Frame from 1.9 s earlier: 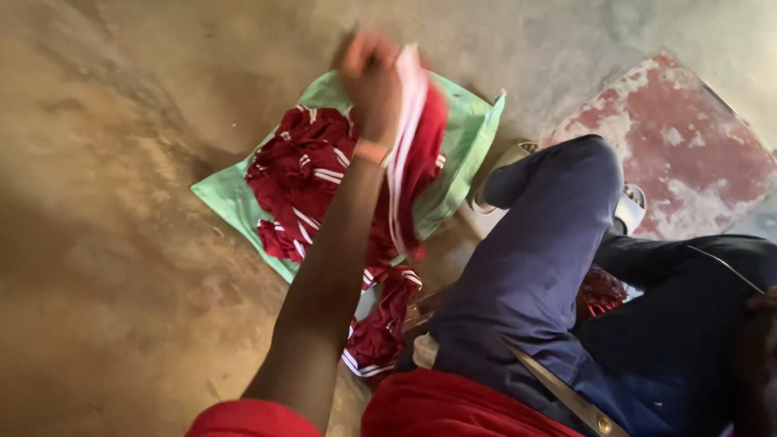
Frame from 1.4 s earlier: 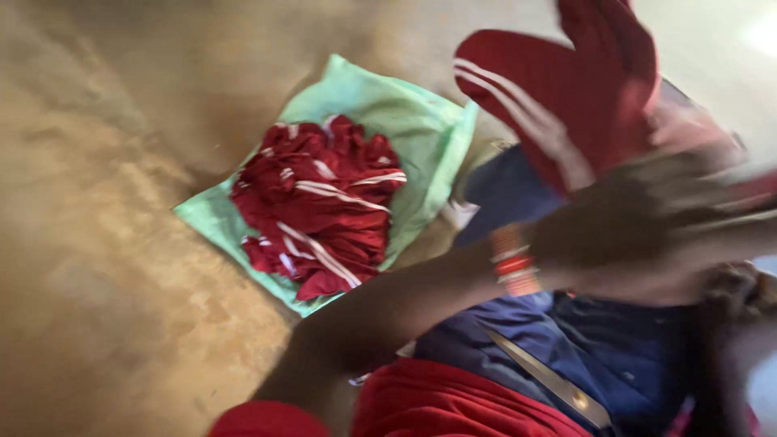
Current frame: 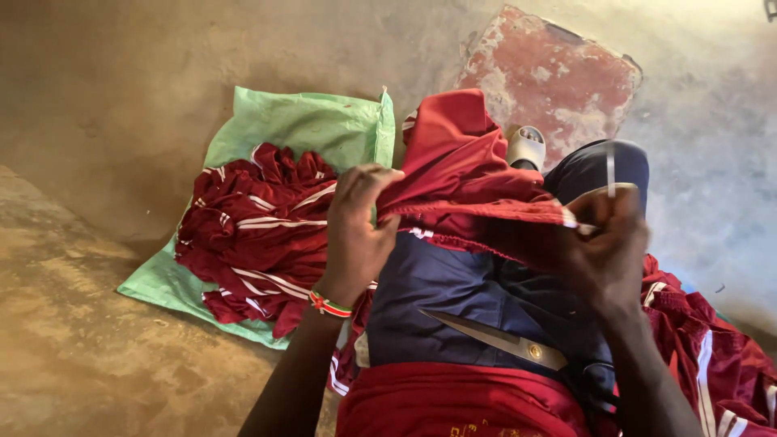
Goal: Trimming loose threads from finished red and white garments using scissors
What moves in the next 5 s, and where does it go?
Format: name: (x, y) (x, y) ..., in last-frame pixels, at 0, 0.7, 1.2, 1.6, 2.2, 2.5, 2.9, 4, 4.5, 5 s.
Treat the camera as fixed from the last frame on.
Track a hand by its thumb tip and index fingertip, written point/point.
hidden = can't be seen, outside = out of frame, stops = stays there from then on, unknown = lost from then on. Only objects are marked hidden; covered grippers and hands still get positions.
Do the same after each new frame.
red shorts with white stripes: (467, 176) (536, 206) (469, 140) (611, 207) (539, 248) (563, 245) (575, 259) (562, 246) (568, 255) (542, 272)
thin metal threading needle: (611, 172) hidden hidden hidden (652, 181) (716, 194) (721, 200) (623, 228) (585, 243) (610, 244)
left hand: (392, 210)/(402, 171) (449, 229)/(454, 187) (662, 150)/(665, 124) (526, 189)/(542, 158) (529, 202)/(559, 184) (486, 220)/(518, 203) (521, 241)/(571, 230) (514, 267)/(599, 194) (521, 280)/(605, 216) (528, 266)/(605, 233)
right hand: (559, 215)/(580, 208) (731, 242)/(757, 240) (615, 258)/(652, 203) (581, 298)/(604, 245) (590, 237)/(596, 213) (646, 239)/(693, 246) (642, 244)/(667, 221) (659, 251)/(682, 275) (602, 250)/(613, 246) (569, 255)/(592, 226)

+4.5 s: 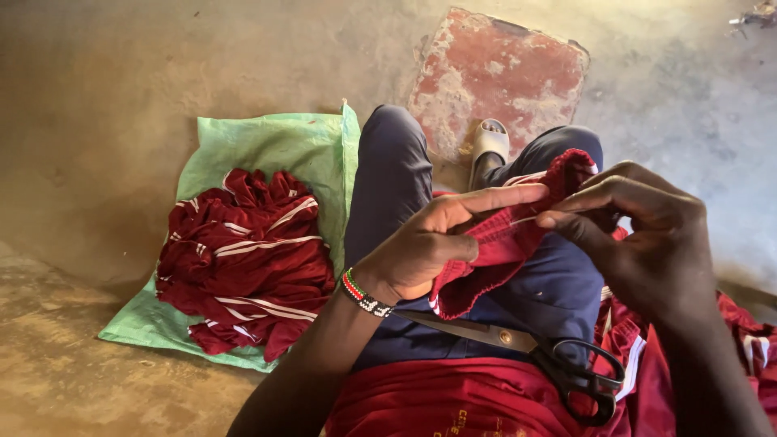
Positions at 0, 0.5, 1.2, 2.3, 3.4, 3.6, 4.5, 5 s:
red shorts with white stripes: (510, 233) (492, 253) (502, 237) (518, 222) (557, 226) (560, 233) (545, 223) (547, 253)
thin metal threading needle: (528, 220) (552, 218) (550, 215) hidden hidden hidden hidden hidden
left hand: (469, 262)/(539, 192) (478, 249)/(541, 207) (506, 214)/(509, 211) (472, 222)/(493, 202) (559, 182)/(542, 203) (554, 195)/(549, 188) (495, 210)/(514, 183) (512, 232)/(533, 218)
right hand: (544, 225)/(553, 220) (517, 233)/(535, 204) (515, 223)/(519, 178) (555, 189)/(570, 205) (558, 224)/(590, 164) (575, 199)/(599, 204) (613, 189)/(617, 197) (560, 216)/(558, 204)

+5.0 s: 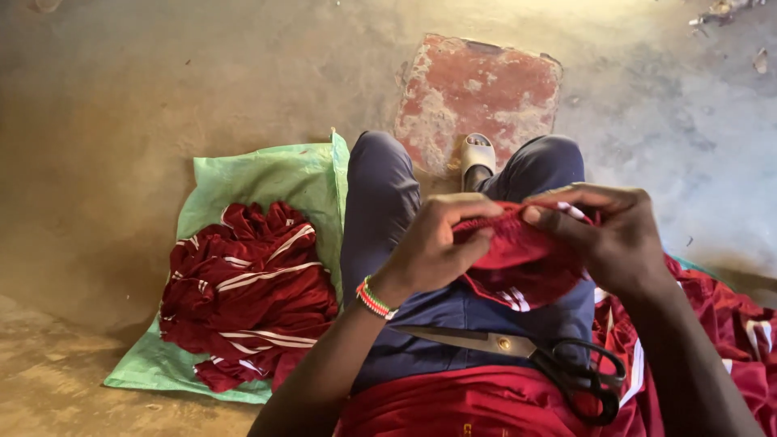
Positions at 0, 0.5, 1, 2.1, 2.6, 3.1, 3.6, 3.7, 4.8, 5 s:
red shorts with white stripes: (524, 252) (506, 251) (532, 248) (576, 221) (550, 241) (544, 227) (545, 237) (545, 237) (592, 179) (554, 222)
left hand: (487, 236)/(507, 221) (500, 228)/(506, 217) (517, 218)/(503, 242) (550, 195)/(542, 181) (555, 217)/(551, 206) (507, 224)/(525, 206) (534, 221)/(539, 220) (530, 219)/(533, 223) (556, 180)/(575, 178) (532, 216)/(536, 214)
right hand: (534, 217)/(531, 206) (535, 200)/(551, 207) (600, 210)/(588, 223) (593, 192)/(589, 182) (557, 217)/(554, 189) (600, 195)/(622, 203) (686, 186)/(544, 180) (621, 200)/(568, 203) (602, 248)/(625, 122) (598, 193)/(611, 192)

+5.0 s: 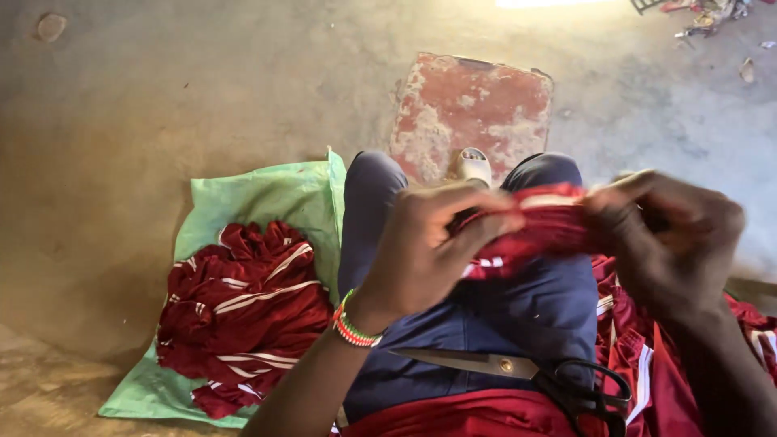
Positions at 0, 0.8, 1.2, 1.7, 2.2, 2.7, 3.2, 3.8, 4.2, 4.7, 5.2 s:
red shorts with white stripes: (540, 228) (514, 239) (518, 204) (520, 222) (499, 220) (507, 235) (517, 229) (529, 229) (516, 197) (503, 224) (502, 228)
left hand: (517, 223)/(522, 222) (494, 223)/(493, 212) (436, 197)/(454, 170) (499, 207)/(500, 205) (449, 221)/(469, 194) (500, 220)/(499, 231) (469, 216)/(465, 239) (520, 270)/(487, 321) (489, 203)/(492, 233) (489, 215)/(495, 193) (483, 220)/(485, 219)
right hand: (582, 199)/(594, 198) (535, 212)/(531, 194) (568, 157)/(575, 157) (551, 181)/(541, 175) (543, 179)/(559, 187) (515, 183)/(523, 199) (599, 192)/(587, 203) (605, 157)/(606, 152) (531, 246)/(528, 156) (495, 206)/(497, 171) (529, 193)/(530, 188)

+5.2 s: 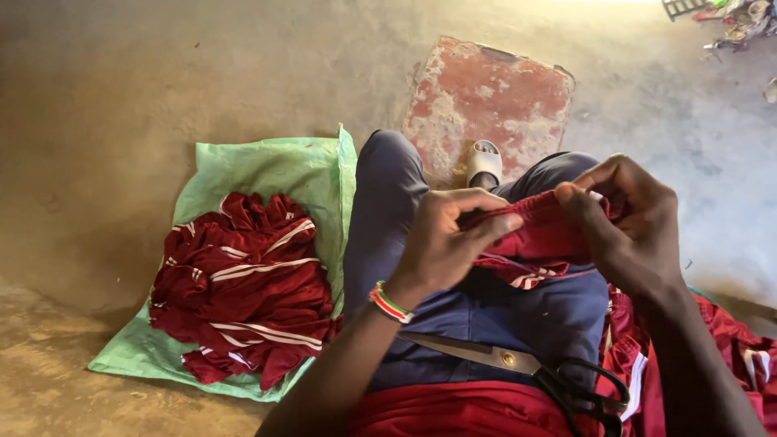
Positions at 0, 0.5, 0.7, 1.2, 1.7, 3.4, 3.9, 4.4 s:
red shorts with white stripes: (534, 233) (527, 236) (541, 243) (549, 244) (538, 245) (521, 243) (477, 230) (493, 189)
thin red drawstring: hidden hidden hidden hidden hidden (615, 206) (624, 207) (599, 203)
left hand: (520, 223)/(518, 222) (485, 234)/(511, 218) (521, 232)/(524, 236) (533, 233)/(540, 235) (528, 193)/(533, 192) (500, 240)/(484, 266) (435, 189)/(404, 221) (537, 237)/(539, 237)
right hand: (565, 199)/(566, 194) (569, 197)/(585, 206) (576, 201)/(595, 211) (584, 205)/(597, 219) (569, 203)/(579, 221) (666, 192)/(664, 199) outside (627, 215)/(599, 224)

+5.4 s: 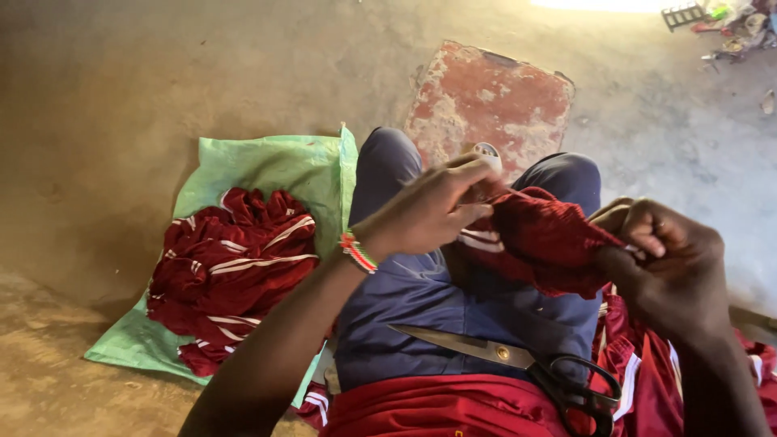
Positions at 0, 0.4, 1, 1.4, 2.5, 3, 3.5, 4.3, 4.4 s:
red shorts with white stripes: (544, 240) (536, 243) (522, 237) (515, 230) (457, 168) (487, 260) (592, 230) (545, 206) (531, 202)
thin red drawstring: (516, 193) (508, 190) (497, 187) (488, 184) hidden hidden (516, 199) (485, 184) (477, 181)
left hand: (480, 211)/(493, 202) (493, 215)/(500, 213) (471, 216)/(469, 210) (476, 176)/(475, 188) (350, 107)/(335, 97) (319, 127)/(290, 122) (542, 162)/(562, 202) (434, 216)/(436, 201) (423, 215)/(425, 196)
right hand: (604, 264)/(650, 263) (590, 256)/(635, 258) (574, 250)/(625, 259) (580, 250)/(623, 258) (556, 230)/(583, 233) unknown

